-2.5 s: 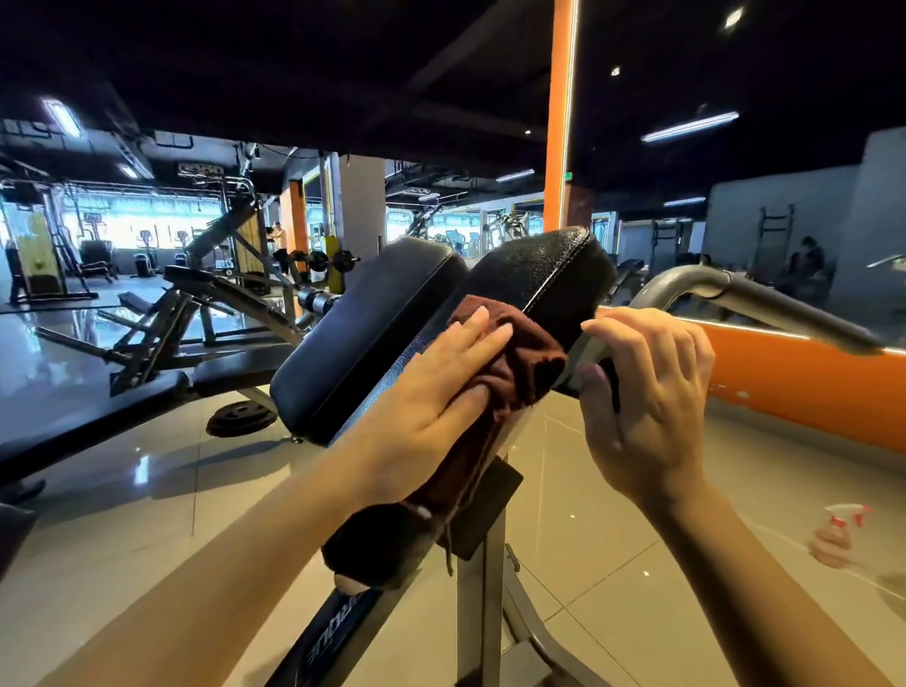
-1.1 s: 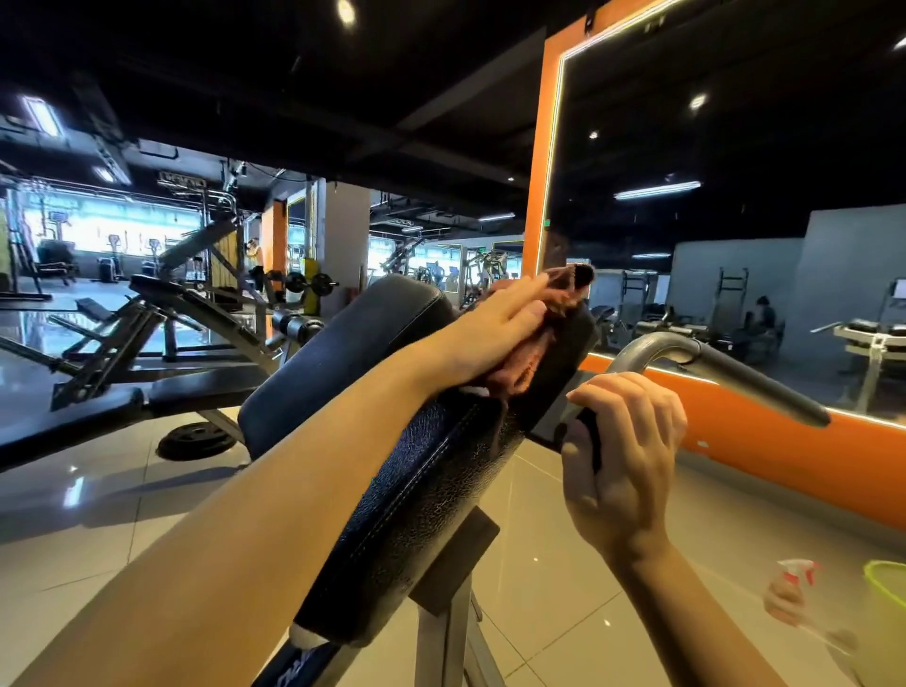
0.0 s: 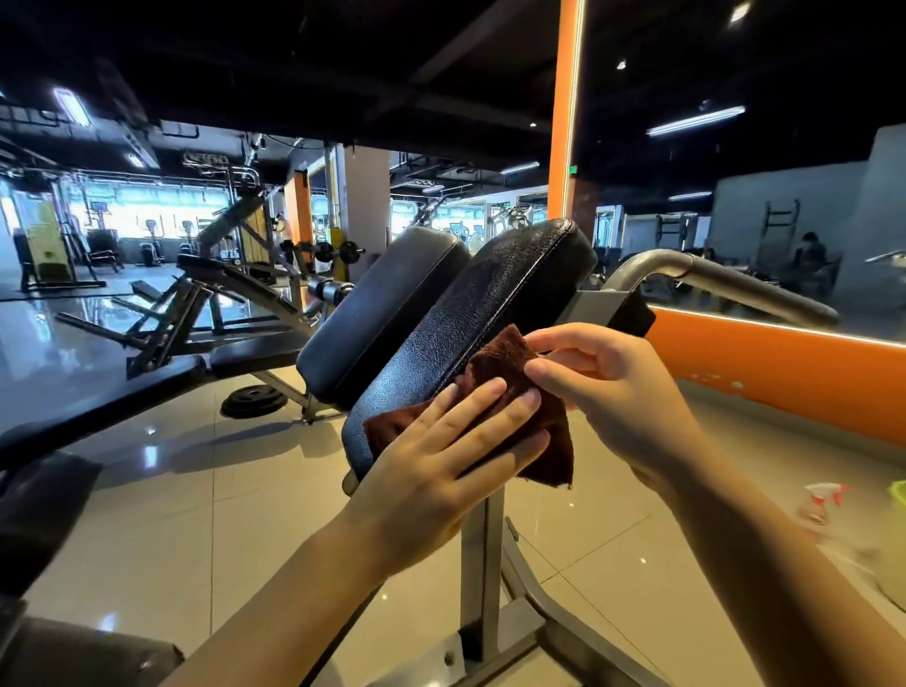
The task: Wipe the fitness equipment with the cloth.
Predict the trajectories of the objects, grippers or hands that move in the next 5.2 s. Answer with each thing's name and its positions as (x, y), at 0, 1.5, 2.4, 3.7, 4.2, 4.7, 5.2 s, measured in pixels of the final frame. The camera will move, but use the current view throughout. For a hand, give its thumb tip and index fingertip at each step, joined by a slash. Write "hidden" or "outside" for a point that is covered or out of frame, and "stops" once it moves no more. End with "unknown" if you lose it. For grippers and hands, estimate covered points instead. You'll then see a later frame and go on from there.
reddish-brown cloth: (493, 408) (433, 501) (417, 570) (416, 367) (451, 356) (560, 270) (552, 289)
left hand: (495, 469)/(540, 426) (333, 428)/(358, 426) (354, 460)/(368, 481) (418, 337)/(428, 309) (459, 325)/(470, 289) (571, 217)/(583, 209) (559, 279)/(568, 217)
right hand: (523, 360)/(515, 345) (491, 419)/(457, 386) (417, 451)/(398, 456) (523, 316)/(529, 282) (557, 316)/(550, 280) (576, 314)/(575, 268) (587, 314)/(587, 271)

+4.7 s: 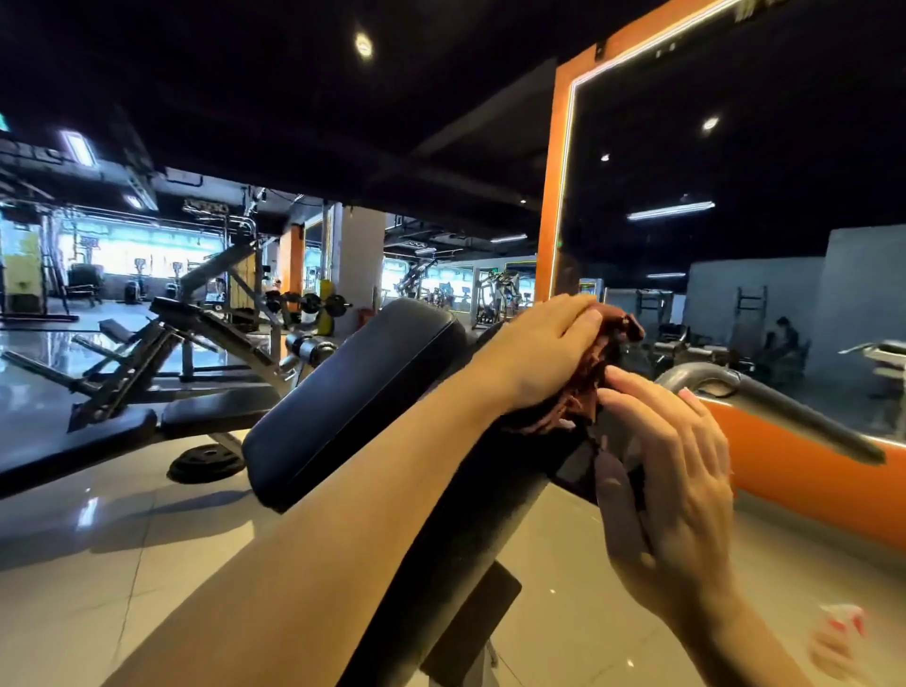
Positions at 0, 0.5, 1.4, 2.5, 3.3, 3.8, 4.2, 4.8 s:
reddish-brown cloth: (573, 371) (566, 401) (498, 442) (425, 619) (536, 472) (558, 440) (456, 590) (502, 561)
left hand: (590, 310)/(601, 300) (577, 389)/(589, 312) (539, 498)/(541, 440) (416, 657)/(459, 579) (560, 467)/(570, 395) (568, 439)/(584, 377) (463, 593)/(496, 533) (489, 535)/(495, 460)
right hand: (605, 447)/(605, 385) (619, 446)/(618, 387) (609, 452)/(620, 390) (597, 464)/(589, 446) (616, 450)/(624, 421) (612, 454)/(627, 419) (591, 483)/(616, 444) (615, 581)/(637, 512)

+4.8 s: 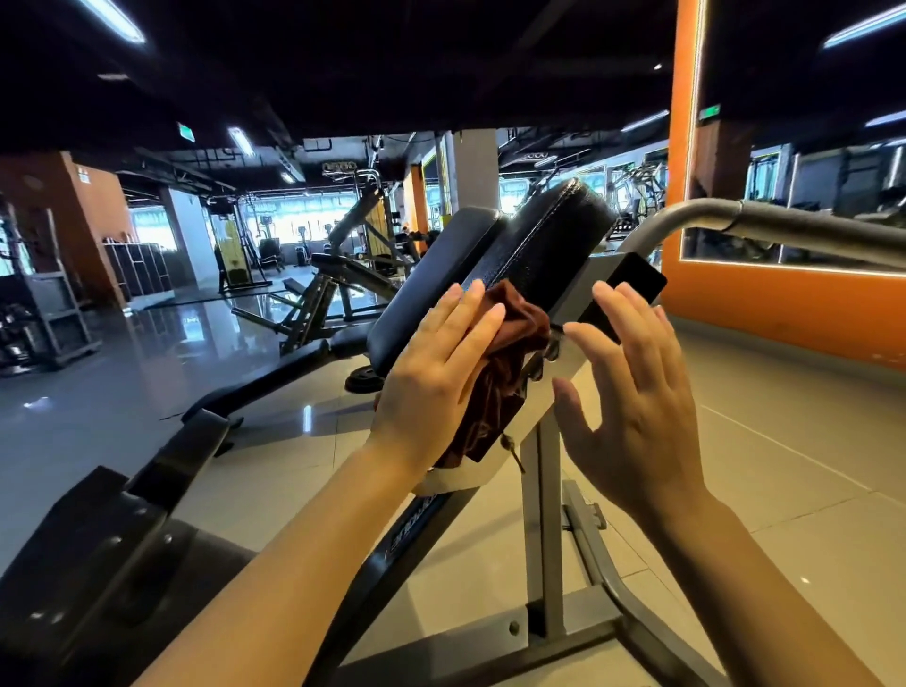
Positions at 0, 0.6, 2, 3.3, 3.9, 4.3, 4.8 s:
reddish-brown cloth: (493, 368) (448, 408) (541, 337) (415, 664) (290, 663) outside outside
left hand: (480, 350)/(486, 304) (432, 426)/(401, 389) (536, 332)/(559, 270) (397, 638)/(393, 555) (295, 601)/(288, 601) (232, 652)/(218, 653) outside
right hand: (557, 368)/(570, 319) (510, 342)/(506, 357) (576, 351)/(573, 298) (389, 569)/(380, 560) (301, 609)/(297, 594) (255, 609)/(260, 618) outside

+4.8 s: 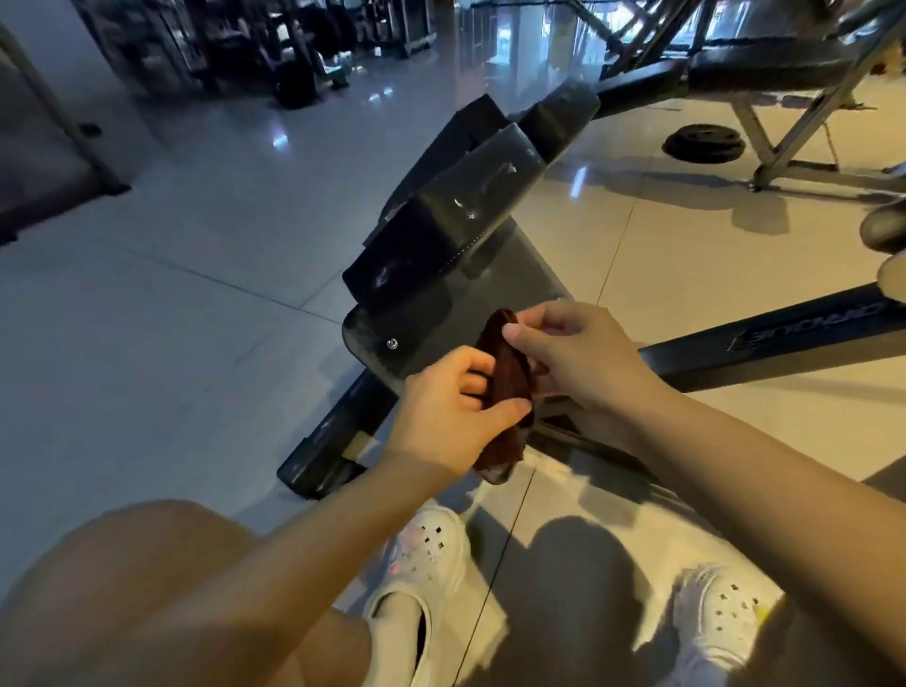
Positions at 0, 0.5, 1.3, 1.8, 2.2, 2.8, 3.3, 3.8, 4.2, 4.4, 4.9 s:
reddish-brown cloth: (504, 394) (510, 458) (512, 440) (500, 483) (548, 457) (556, 408) (533, 391) (474, 369) (476, 364) (518, 372) (473, 275)
left hand: (523, 402)/(503, 372) (493, 435)/(506, 414) (445, 393)/(476, 406) (468, 407)/(493, 435) (523, 432)/(488, 428) (484, 374)/(498, 377) (488, 354)/(494, 329) (412, 350)/(405, 338) (421, 357)/(427, 331) (418, 356)/(427, 328) (417, 350)/(414, 337)
right hand: (501, 327)/(495, 328) (540, 393)/(512, 354) (545, 376)/(525, 387) (530, 419)/(516, 425) (534, 394)/(520, 402) (585, 354)/(569, 362) (558, 361)/(553, 367) (419, 370)/(415, 370) (430, 357)/(454, 330) (495, 351)/(512, 336) (426, 273)/(432, 250)

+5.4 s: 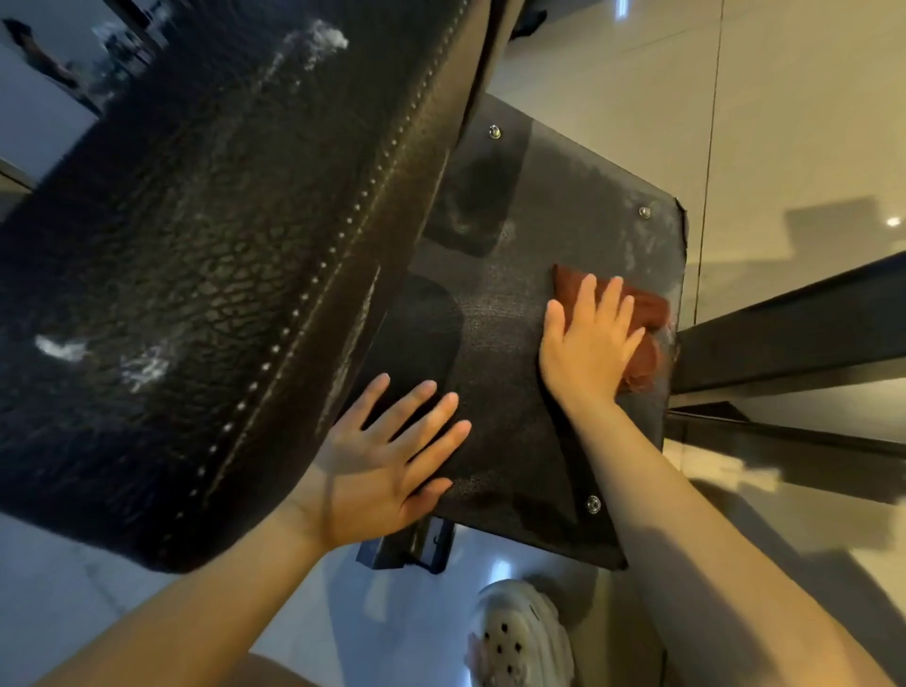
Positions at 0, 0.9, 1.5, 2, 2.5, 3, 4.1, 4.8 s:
reddish-brown cloth: (612, 323) (618, 324) (639, 351) (540, 415) (611, 433) (585, 371) (475, 439) (491, 466)
left hand: (441, 467)/(449, 417) (435, 464)/(451, 420) (434, 464)/(448, 419) (433, 467)/(449, 418) (435, 462)/(451, 414) (435, 464)/(450, 415) (345, 481)/(331, 422) (344, 520)/(321, 449)
right hand: (557, 303)/(595, 276) (565, 303)/(605, 276) (609, 340)/(632, 308) (486, 447)/(501, 380) (557, 421)/(586, 381) (527, 368)/(553, 320) (397, 463)/(420, 390) (413, 487)/(426, 423)

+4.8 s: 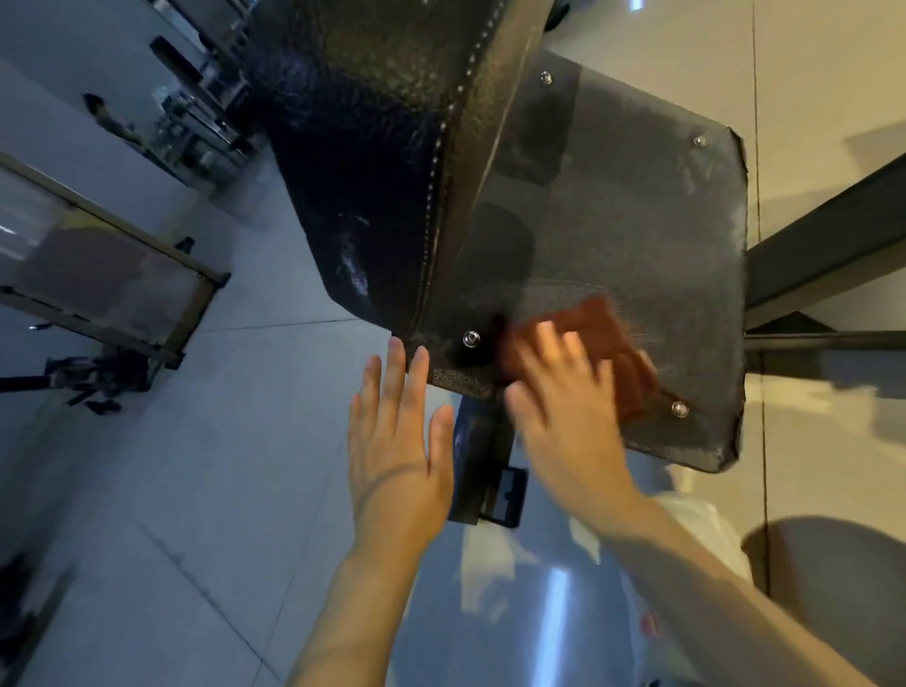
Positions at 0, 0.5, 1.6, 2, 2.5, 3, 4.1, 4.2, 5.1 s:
reddish-brown cloth: (578, 357) (607, 238) (572, 211) (716, 218) (677, 380) (649, 397) outside outside outside
left hand: (447, 403)/(420, 342) (450, 415)/(427, 358) (518, 359)/(512, 315) (519, 359)/(515, 314) (523, 394)/(519, 342) (500, 439)/(486, 380) unknown
right hand: (506, 376)/(508, 331) (555, 229)/(568, 195) (506, 228)/(507, 186) (683, 221)/(710, 196) (611, 378)/(626, 338) (586, 424)/(595, 373) outside outside outside

